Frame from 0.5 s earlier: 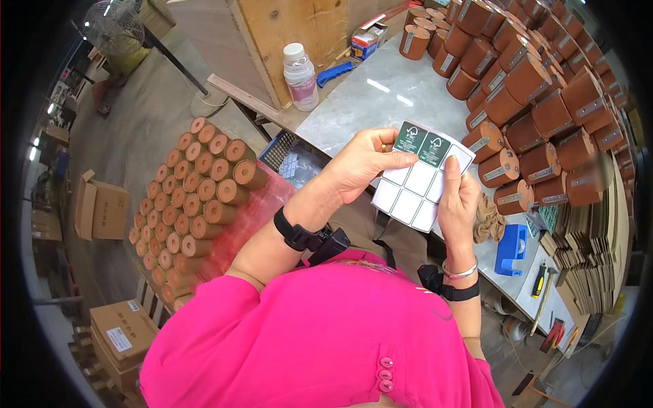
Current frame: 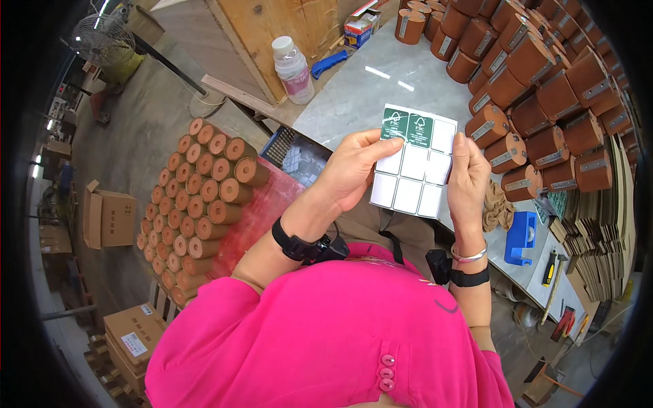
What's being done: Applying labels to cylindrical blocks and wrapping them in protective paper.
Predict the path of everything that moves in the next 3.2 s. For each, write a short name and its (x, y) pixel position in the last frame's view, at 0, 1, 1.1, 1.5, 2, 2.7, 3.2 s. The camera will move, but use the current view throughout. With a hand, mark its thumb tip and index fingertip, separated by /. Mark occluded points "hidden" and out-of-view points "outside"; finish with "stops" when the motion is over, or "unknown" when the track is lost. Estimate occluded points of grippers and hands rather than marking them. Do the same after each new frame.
white sticker backing sheet: (414, 162) (408, 165) (408, 172) (411, 171) (369, 100) (362, 105) (366, 109)
green FSC label with white back: (419, 131) (422, 144) (422, 145) (422, 146) (478, 134) (447, 142) (440, 147)
left hand: (399, 140)/(410, 139) (410, 145)/(417, 147) (411, 148)/(417, 150) (411, 149)/(420, 147) (359, 87)/(367, 86) (354, 100)/(347, 87) (356, 106)/(354, 95)
right hand: (456, 137)/(443, 153) (420, 154)/(426, 140) (421, 157)/(424, 146) (425, 153)/(425, 146) (490, 139)/(485, 142) (459, 147)/(456, 148) (452, 153)/(451, 154)

